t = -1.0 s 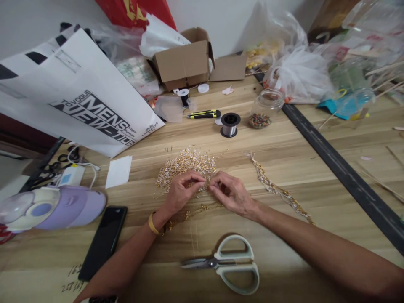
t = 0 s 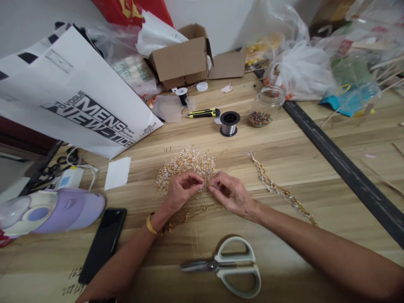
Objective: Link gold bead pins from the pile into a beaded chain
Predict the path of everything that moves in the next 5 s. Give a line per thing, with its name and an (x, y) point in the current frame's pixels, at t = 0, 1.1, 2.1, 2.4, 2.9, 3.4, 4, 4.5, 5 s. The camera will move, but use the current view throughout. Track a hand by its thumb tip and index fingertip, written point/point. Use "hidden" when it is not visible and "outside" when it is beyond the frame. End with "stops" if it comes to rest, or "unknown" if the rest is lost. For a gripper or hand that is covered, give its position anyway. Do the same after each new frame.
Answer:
thin gold wire piece with linked bead pins: (208, 182) (210, 178) (222, 169) (223, 168) (223, 168) (216, 172) (208, 184) stops
gold bead pin: hidden hidden hidden hidden hidden (204, 175) (204, 186) stops
left hand: (206, 186)/(204, 184) (203, 182)/(202, 181) (208, 180)/(212, 179) (217, 173)/(216, 176) (220, 173)/(215, 176) (206, 178)/(203, 178) (204, 187)/(202, 185) stops
right hand: (211, 188)/(211, 192) (214, 181)/(214, 184) (223, 164)/(225, 169) (223, 164)/(225, 169) (223, 165)/(225, 170) (218, 175)/(218, 178) (212, 188)/(212, 191) (212, 192)/(211, 195) (211, 193)/(210, 195)

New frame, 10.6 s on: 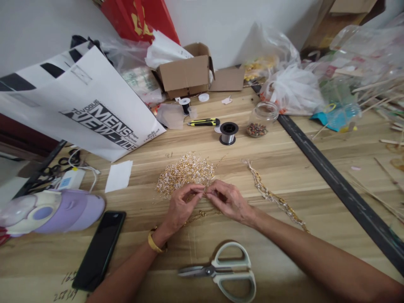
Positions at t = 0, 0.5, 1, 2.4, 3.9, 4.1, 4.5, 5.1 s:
thin gold wire piece with linked bead pins: (206, 192) (206, 191) (208, 190) (211, 195) (217, 198) stops
left hand: (203, 194)/(205, 190) (201, 198)/(203, 200) (199, 203)/(199, 200) (203, 201)/(201, 197) (211, 201)/(218, 204) (211, 198)/(215, 200) (219, 201)/(216, 199) (216, 200)/(218, 193)
right hand: (209, 196)/(208, 197) (212, 184)/(209, 184) (228, 155)/(226, 157) (225, 196)/(220, 198) (217, 205)/(215, 198) (218, 206)/(215, 200) (217, 205)/(216, 203) (219, 201)/(216, 202)

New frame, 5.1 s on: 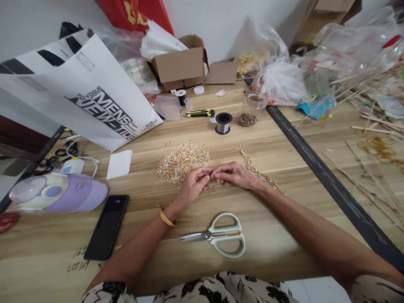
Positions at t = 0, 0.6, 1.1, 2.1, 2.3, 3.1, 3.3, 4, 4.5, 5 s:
left hand: (212, 178)/(214, 173) (213, 176)/(213, 179) (216, 180)/(215, 183) (217, 181)/(214, 186) (217, 181)/(214, 186) (216, 183)/(213, 184) (216, 183)/(212, 184) (212, 179)/(208, 179) (214, 183)/(210, 179) (215, 181)/(213, 183)
right hand: (215, 177)/(212, 180) (214, 174)/(210, 174) (213, 174)/(212, 175) (212, 175)/(212, 176) (212, 175)/(212, 176) (212, 177)/(210, 177) (212, 177)/(210, 178) (214, 171)/(212, 172) (213, 172)/(215, 178) (212, 176)/(214, 181)

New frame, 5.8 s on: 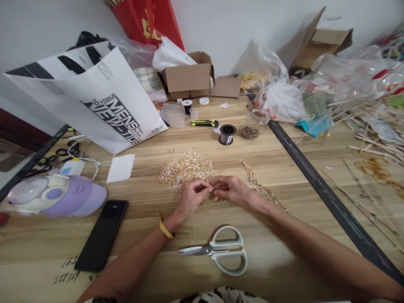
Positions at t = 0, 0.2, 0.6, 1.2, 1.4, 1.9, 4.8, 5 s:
thin gold wire piece with linked bead pins: (211, 187) (213, 187) (213, 186) (214, 185) (213, 185) (214, 188) (217, 180) (220, 177)
right hand: (212, 193)/(209, 189) (215, 191)/(215, 193) (211, 191)/(212, 192) (221, 188)/(221, 191) (216, 190)/(213, 184) (212, 192)/(212, 190) (220, 177)/(224, 183) (222, 176)/(224, 180)

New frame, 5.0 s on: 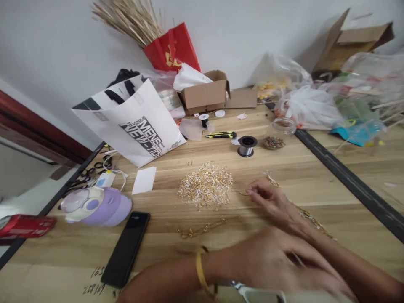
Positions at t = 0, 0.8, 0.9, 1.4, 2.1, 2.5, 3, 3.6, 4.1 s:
gold bead pin: hidden hidden hidden hidden hidden hidden (226, 175) (233, 197) (234, 199)
left hand: (311, 270)/(320, 278) (242, 198)/(243, 200) (241, 197)/(242, 202) (240, 197)/(240, 203) (226, 173)/(226, 175) (228, 170)/(226, 173) (227, 176)/(228, 179) (233, 197)/(232, 196) (235, 200)/(231, 198)
right hand: (247, 192)/(248, 196) (244, 199)/(243, 203) (243, 199)/(243, 203) (242, 198)/(243, 202) (244, 198)/(245, 202) (244, 198)/(244, 201) (244, 199)/(245, 203) (245, 198)/(244, 202) (244, 204)/(243, 208)

